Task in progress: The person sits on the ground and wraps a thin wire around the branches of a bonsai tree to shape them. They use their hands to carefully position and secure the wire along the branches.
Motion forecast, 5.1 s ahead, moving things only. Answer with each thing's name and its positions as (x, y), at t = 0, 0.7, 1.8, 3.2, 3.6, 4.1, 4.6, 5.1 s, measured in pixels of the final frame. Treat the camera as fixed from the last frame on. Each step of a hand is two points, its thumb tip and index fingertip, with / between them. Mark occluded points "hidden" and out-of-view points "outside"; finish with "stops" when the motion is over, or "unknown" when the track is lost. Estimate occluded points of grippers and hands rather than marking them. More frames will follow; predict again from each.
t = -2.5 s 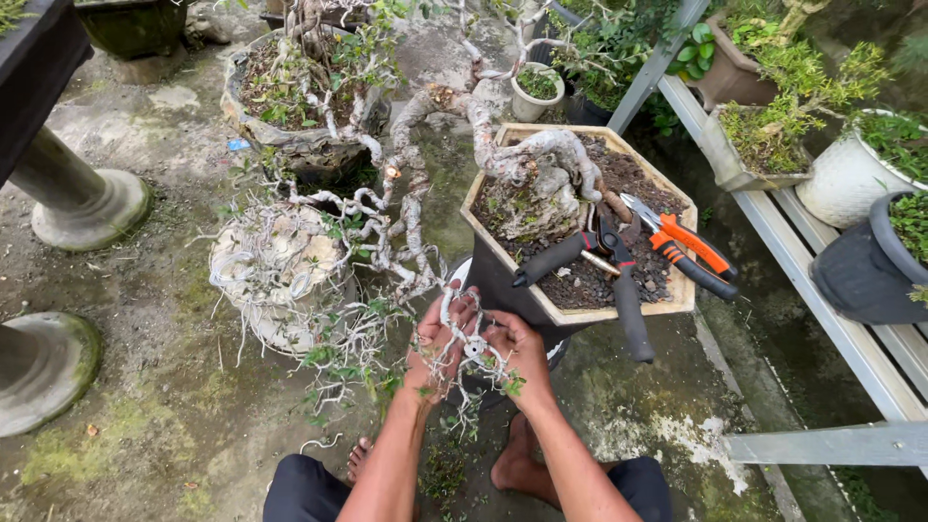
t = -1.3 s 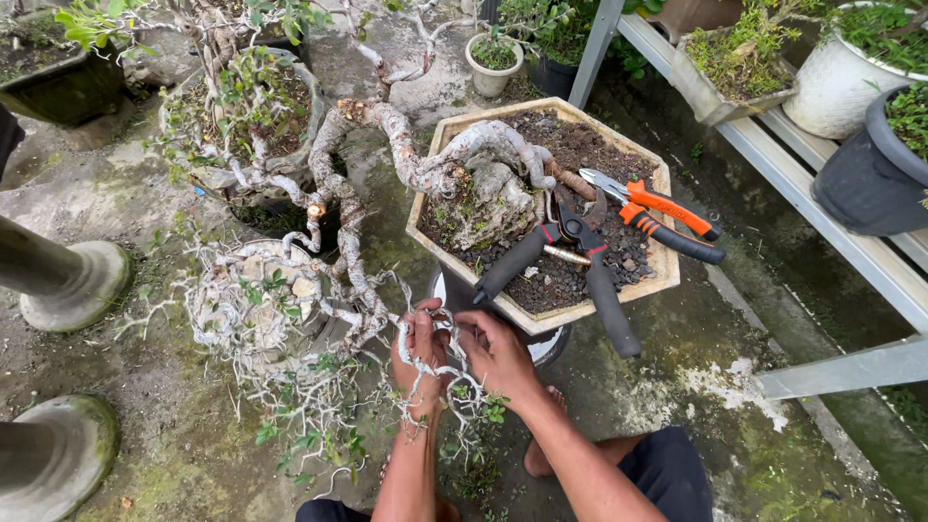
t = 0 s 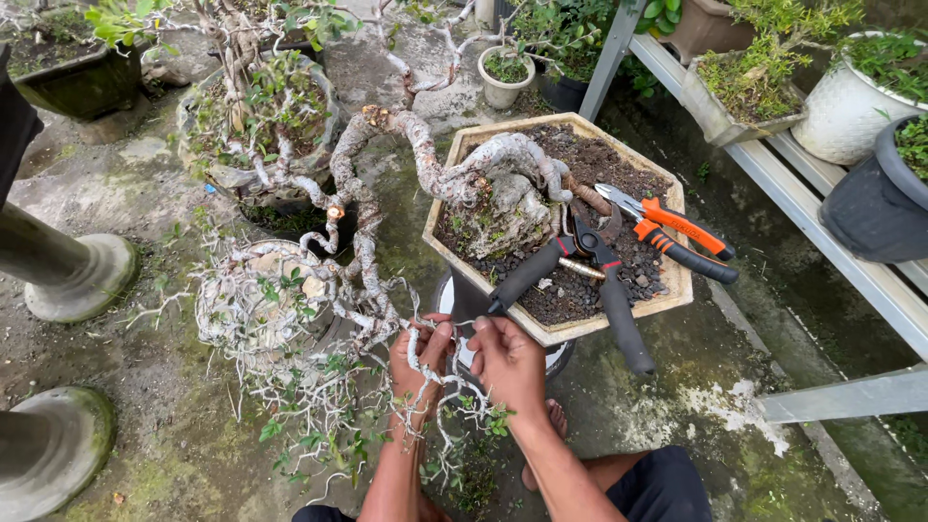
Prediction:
thin bonsai wire: (458, 328) (463, 332) (460, 350) (457, 366) (463, 358) (460, 351) (464, 349) (465, 343)
right hand: (482, 324)/(472, 331) (475, 362)/(463, 332) (473, 401)/(464, 366) (463, 403)/(442, 396) (463, 422)/(448, 398) (448, 386)/(448, 378) (450, 368)/(451, 361) (452, 347)/(454, 366)

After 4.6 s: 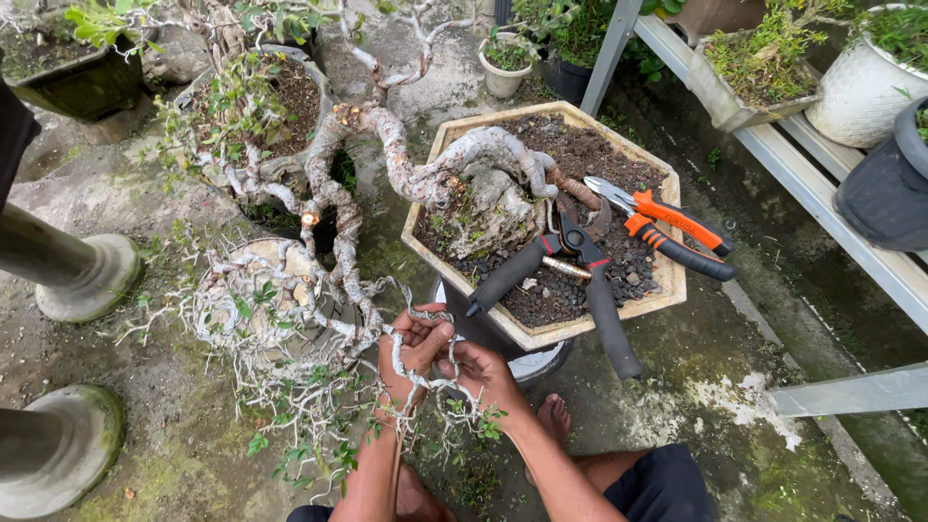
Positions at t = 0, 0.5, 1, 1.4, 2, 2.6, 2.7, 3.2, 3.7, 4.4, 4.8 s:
thin bonsai wire: (451, 348) (452, 341) (451, 333) (453, 329) (466, 329) (465, 334) (468, 335) (467, 331) (473, 331) (474, 335) (461, 349)
left hand: (450, 325)/(443, 310) (436, 315)/(438, 305) (440, 313)/(440, 314) (443, 312)/(444, 305) (460, 326)/(453, 312) (448, 319)/(454, 327) (449, 318)/(455, 325) stops
right hand: (438, 367)/(439, 360) (439, 346)/(441, 365) (449, 342)/(443, 350) (466, 332)/(461, 347) (479, 340)/(470, 342) (481, 346)/(472, 354) (486, 347)/(477, 350) (486, 353)/(475, 349) (489, 354)/(479, 342) (491, 365)/(478, 348) (454, 406)/(464, 355)

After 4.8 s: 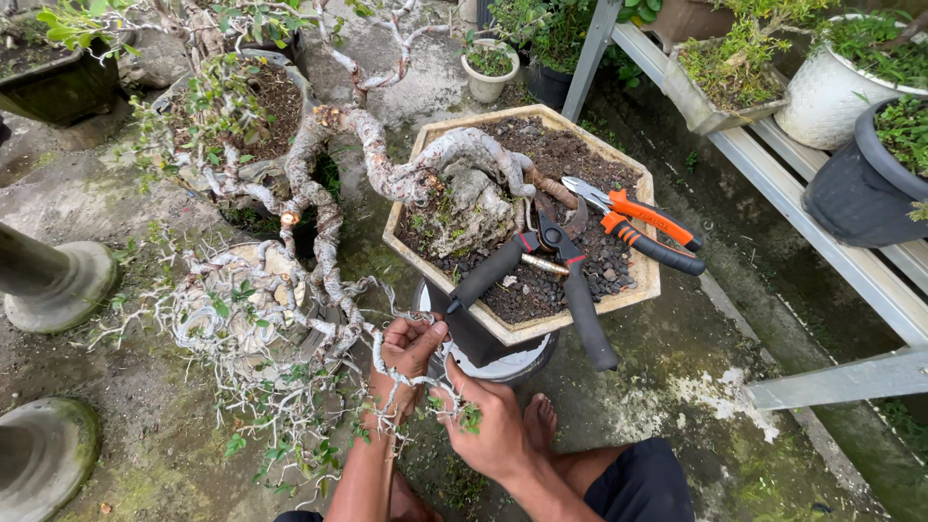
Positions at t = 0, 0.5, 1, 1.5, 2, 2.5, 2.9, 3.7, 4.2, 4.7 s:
thin bonsai wire: (445, 348) (442, 346) (438, 341) (437, 339) (436, 337) (439, 339) (436, 337) (435, 339) (432, 342) (426, 353)
left hand: (444, 326)/(440, 318) (434, 333)/(435, 328) (421, 322)/(430, 329) (425, 320)/(428, 334) (425, 319)/(427, 335) (428, 321)/(435, 321) (427, 319)/(429, 335) (428, 317)/(429, 334) (427, 361)/(422, 333) (421, 375)/(419, 366)
right hand: (438, 404)/(447, 353) (468, 408)/(450, 357) (442, 363)/(440, 344) (434, 351)/(447, 344) (443, 347)/(445, 344) (452, 333)/(437, 337) (440, 334)/(439, 335) (428, 355)/(435, 349) stops

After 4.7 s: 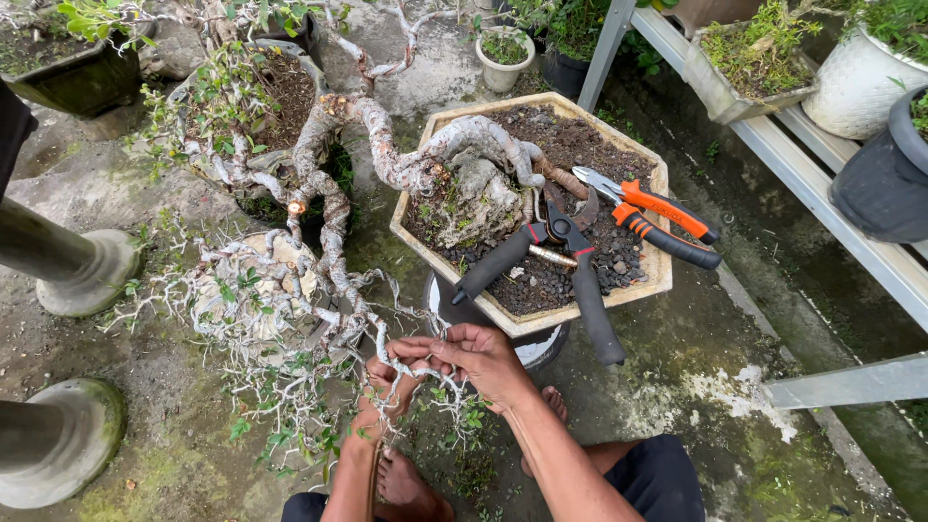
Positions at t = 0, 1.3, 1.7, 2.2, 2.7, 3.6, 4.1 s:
bonsai tree in hexagonal pot: (400, 171) (423, 162) (409, 157) (383, 167) (388, 171) (399, 165) (399, 163)
thin bonsai wire: (434, 344) (446, 356) (449, 355) (453, 353) (460, 352) (476, 351) (478, 352)
left hand: (428, 365)/(427, 356) (440, 357)/(436, 361) (435, 338)/(441, 324) (432, 339)/(444, 334) (446, 331)/(456, 346) (461, 337)/(449, 329) (459, 337)/(447, 334)
right hand: (436, 352)/(439, 346) (455, 329)/(451, 327) (458, 370)/(454, 350) (446, 387)/(450, 390) (469, 367)/(466, 362) (490, 358)/(491, 351) (488, 362)/(495, 356)

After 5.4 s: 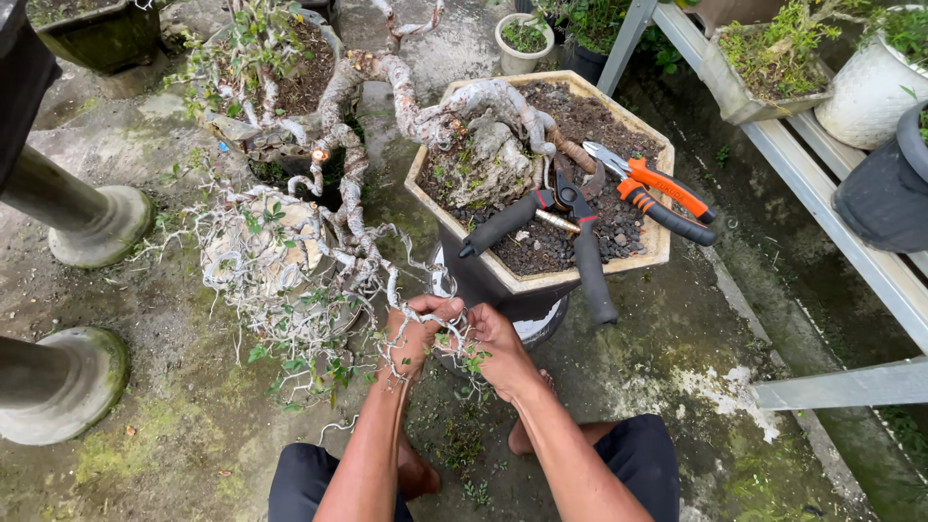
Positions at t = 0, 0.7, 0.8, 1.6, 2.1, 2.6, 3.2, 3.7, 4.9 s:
bonsai tree in hexagonal pot: (422, 128) (416, 127) (408, 128) (400, 131) (404, 129) stops
thin bonsai wire: (463, 319) (464, 317) (463, 319) (465, 324) (472, 324) (468, 329) (462, 339) (459, 332) (462, 330)
left hand: (457, 300)/(453, 302) (460, 299)/(456, 305) (462, 300)/(459, 309) (464, 306)/(456, 318) (474, 314)/(463, 317) (468, 313)/(460, 316) (460, 317)/(454, 321) stops
right hand: (445, 341)/(461, 326) (472, 319)/(464, 308) (473, 326)/(461, 316) (461, 333)/(457, 327) (476, 333)/(474, 330) (480, 344)/(468, 342) (473, 360)/(467, 347) (468, 347)/(462, 333) (456, 340)/(460, 345)

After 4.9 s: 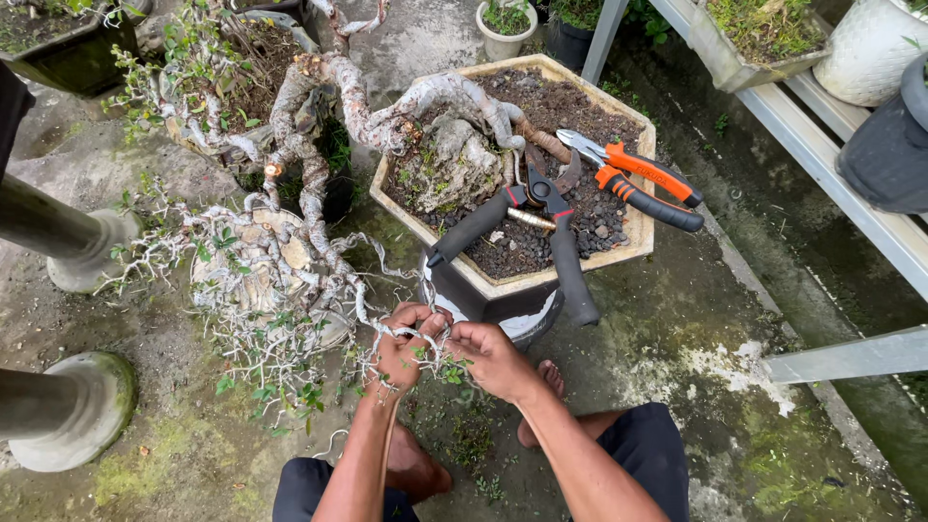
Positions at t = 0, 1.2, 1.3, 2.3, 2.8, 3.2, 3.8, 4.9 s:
bonsai tree in hexagonal pot: (377, 132) (407, 120) (404, 123) (388, 143) (419, 182) (414, 180) (407, 186) (366, 202)
left hand: (440, 314)/(436, 323) (428, 326)/(430, 306) (412, 357)/(410, 322) (191, 502)/(185, 480) (121, 504)/(128, 461) (274, 519)/(294, 495) (367, 411)/(373, 379) (360, 349)/(366, 355)
right hand: (440, 345)/(445, 351) (466, 350)/(459, 325) (485, 331)/(488, 330) (501, 300)/(522, 293) (590, 313)/(598, 282) (579, 418)/(578, 410) (481, 383)/(478, 345) (421, 312)/(419, 287)

